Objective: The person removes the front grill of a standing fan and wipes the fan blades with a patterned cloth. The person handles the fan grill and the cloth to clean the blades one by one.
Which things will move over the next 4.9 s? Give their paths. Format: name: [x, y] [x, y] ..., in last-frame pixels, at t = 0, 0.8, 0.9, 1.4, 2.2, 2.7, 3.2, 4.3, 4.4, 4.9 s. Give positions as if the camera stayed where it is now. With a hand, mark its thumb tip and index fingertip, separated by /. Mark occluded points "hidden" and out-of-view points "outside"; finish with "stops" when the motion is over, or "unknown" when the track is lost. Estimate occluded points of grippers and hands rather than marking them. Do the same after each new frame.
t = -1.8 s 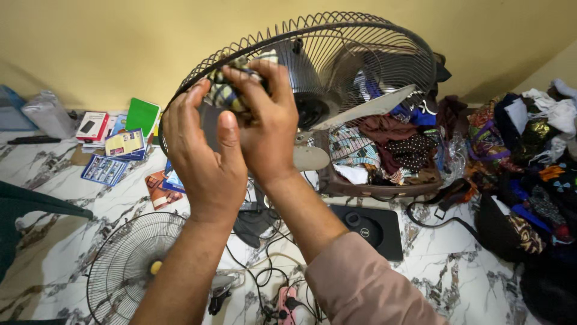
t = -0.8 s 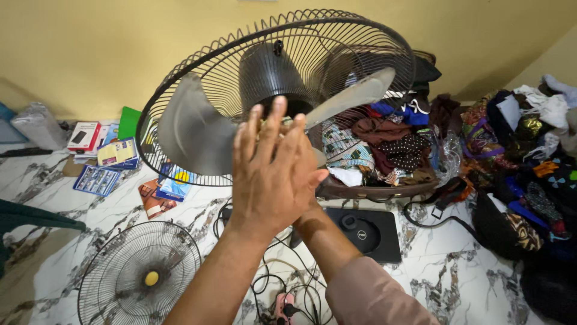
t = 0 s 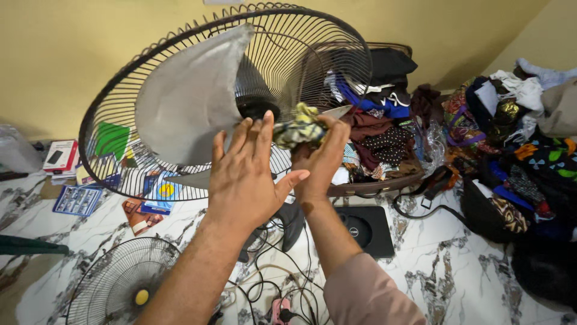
yellow and black plaid cloth: [299, 128] [313, 121] [326, 107] [283, 117] [278, 73] [261, 68] [259, 125] [242, 61] [249, 38] [254, 131]
left hand: [307, 172]/[264, 113] [301, 171]/[267, 120] [301, 171]/[266, 121] [294, 176]/[245, 131] [266, 145]/[241, 120] [223, 135]/[222, 135] [222, 117]/[200, 89] [259, 142]/[181, 95] [262, 139]/[185, 92] [275, 148]/[182, 108]
right hand: [306, 139]/[319, 120] [305, 131]/[326, 107] [319, 120]/[342, 98] [279, 134]/[296, 103] [276, 94]/[292, 57] [272, 88]/[281, 49] [257, 146]/[273, 119] [246, 67]/[254, 34] [251, 63]/[259, 36] [259, 147]/[269, 128]

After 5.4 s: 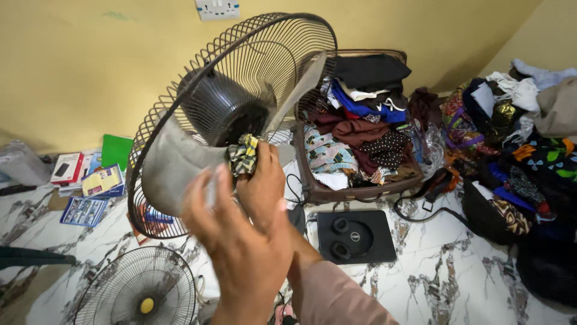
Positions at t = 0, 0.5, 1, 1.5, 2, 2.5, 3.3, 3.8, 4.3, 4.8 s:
yellow and black plaid cloth: [243, 154] [251, 146] [260, 137] [259, 78] [235, 101] [267, 78] [232, 93] [244, 165] hidden hidden
left hand: [280, 202]/[221, 168] [245, 139]/[217, 113] [221, 138]/[215, 118] [218, 139]/[217, 123] [212, 146]/[212, 130] [211, 150]/[209, 133] [208, 153]/[207, 130] [208, 155]/[206, 136] [291, 163]/[288, 131] [296, 161]/[277, 113]
right hand: [249, 164]/[258, 144] [235, 178]/[242, 161] [253, 149]/[264, 131] [272, 88]/[277, 63] [244, 108]/[244, 88] [270, 84]/[276, 63] [236, 114]/[241, 89] [245, 173]/[246, 163] [242, 172]/[257, 148] [271, 154]/[266, 133]

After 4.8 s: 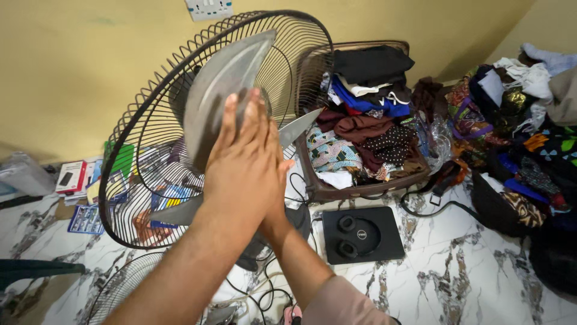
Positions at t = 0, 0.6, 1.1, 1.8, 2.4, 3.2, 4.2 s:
yellow and black plaid cloth: hidden [269, 149] [295, 132] [273, 148] [282, 137] [278, 120] [268, 103]
standing fan with grey blades: [225, 135] [230, 136] [229, 134] [229, 146] [224, 152] [229, 148] [235, 146]
left hand: [290, 163]/[268, 113] [281, 161]/[246, 141] [247, 151]/[239, 147] [229, 166]/[229, 166] [222, 173]/[225, 170] [249, 146]/[241, 107] [236, 113]/[249, 88]
right hand: [264, 157]/[258, 134] [265, 150]/[269, 144] [302, 127]/[311, 109] [270, 153]/[280, 128] [268, 153]/[269, 139] [253, 141]/[263, 120] [233, 130]/[230, 115]

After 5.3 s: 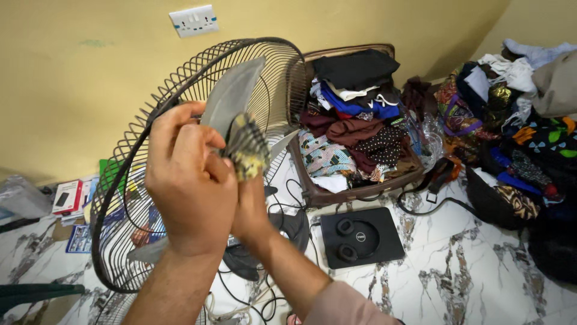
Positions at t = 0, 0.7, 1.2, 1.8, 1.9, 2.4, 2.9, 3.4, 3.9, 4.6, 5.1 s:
yellow and black plaid cloth: [246, 148] [257, 123] [249, 144] [249, 163] [248, 159] [297, 116] [308, 103] [282, 131] [273, 143] [284, 139] [302, 108]
standing fan with grey blades: [212, 164] [214, 165] [223, 163] [226, 158] [223, 156] [229, 148] [227, 147] stops
left hand: [204, 151]/[211, 142] [262, 156]/[248, 113] [281, 170]/[240, 116] [272, 167]/[231, 124] [267, 162]/[229, 125] [253, 166]/[222, 132] [254, 166]/[226, 135] [249, 164]/[222, 135] [248, 166]/[221, 138] [247, 168]/[216, 139] [243, 166]/[215, 141]
right hand: [221, 162]/[206, 144] [223, 144]/[208, 152] [235, 171]/[223, 176] [252, 169]/[240, 174] [248, 173]/[243, 178] [292, 123]/[301, 108] [303, 113]/[310, 94] [284, 136]/[283, 124] [271, 149]/[267, 138] [288, 134]/[285, 122] [293, 121]/[299, 103]

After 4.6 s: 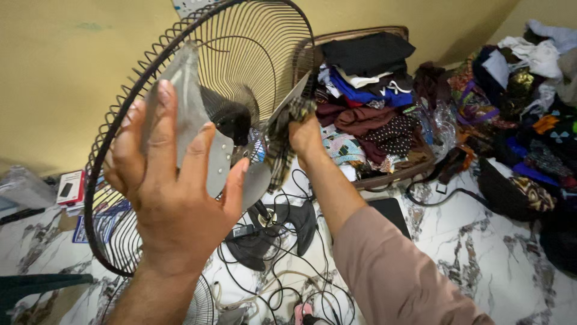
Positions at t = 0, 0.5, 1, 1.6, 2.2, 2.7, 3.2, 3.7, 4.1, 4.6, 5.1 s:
yellow and black plaid cloth: [286, 131] [305, 98] [266, 139] [295, 137] [302, 124] [309, 111] [246, 141] [255, 142] [253, 154] [313, 89] [258, 154]
left hand: [244, 164]/[210, 133] [239, 162]/[209, 135] [241, 161]/[211, 134] [229, 155]/[208, 137] [228, 158]/[208, 144] [230, 162]/[211, 145] [223, 160]/[206, 145] [220, 153]/[199, 140] [224, 158]/[205, 141] [226, 159]/[205, 142] [229, 155]/[209, 143]
right hand: [290, 126]/[287, 113] [294, 111]/[301, 92] [267, 139]/[260, 134] [305, 126]/[305, 121] [316, 107]/[311, 102] [321, 89]/[321, 87] [238, 153]/[238, 134] [267, 153]/[256, 135] [254, 168]/[258, 155] [306, 99]/[315, 90] [255, 162]/[266, 147]

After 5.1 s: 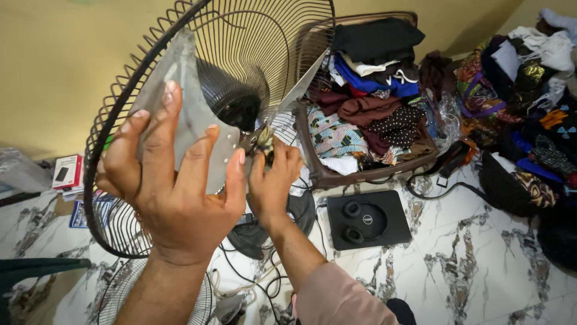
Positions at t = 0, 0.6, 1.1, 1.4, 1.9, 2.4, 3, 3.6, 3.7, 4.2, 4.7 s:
yellow and black plaid cloth: [262, 144] [272, 157] [251, 179] [255, 166] [249, 165] [261, 160] [274, 154] [283, 163] [271, 174] [269, 143] [298, 146]
standing fan with grey blades: [221, 128] [220, 133] [218, 135] [220, 131] [213, 139] [213, 138] [218, 145] [218, 139] [217, 140] [212, 138] [218, 139]
left hand: [235, 147]/[214, 133] [237, 147]/[216, 131] [233, 145]/[210, 127] [232, 154]/[211, 134] [250, 154]/[218, 136] [260, 146]/[253, 142] [256, 153]/[243, 147] [257, 149]/[244, 141] [254, 148]/[243, 142] [249, 143]/[243, 143] [257, 146]/[248, 143]
right hand: [260, 154]/[272, 138] [246, 154]/[274, 157] [216, 190]/[246, 172] [241, 163]/[256, 159] [241, 160]/[242, 154] [248, 161]/[252, 156] [270, 155]/[288, 142] [293, 159]/[294, 152] [274, 166]/[273, 159] [267, 147]/[274, 136] [312, 137]/[322, 128]

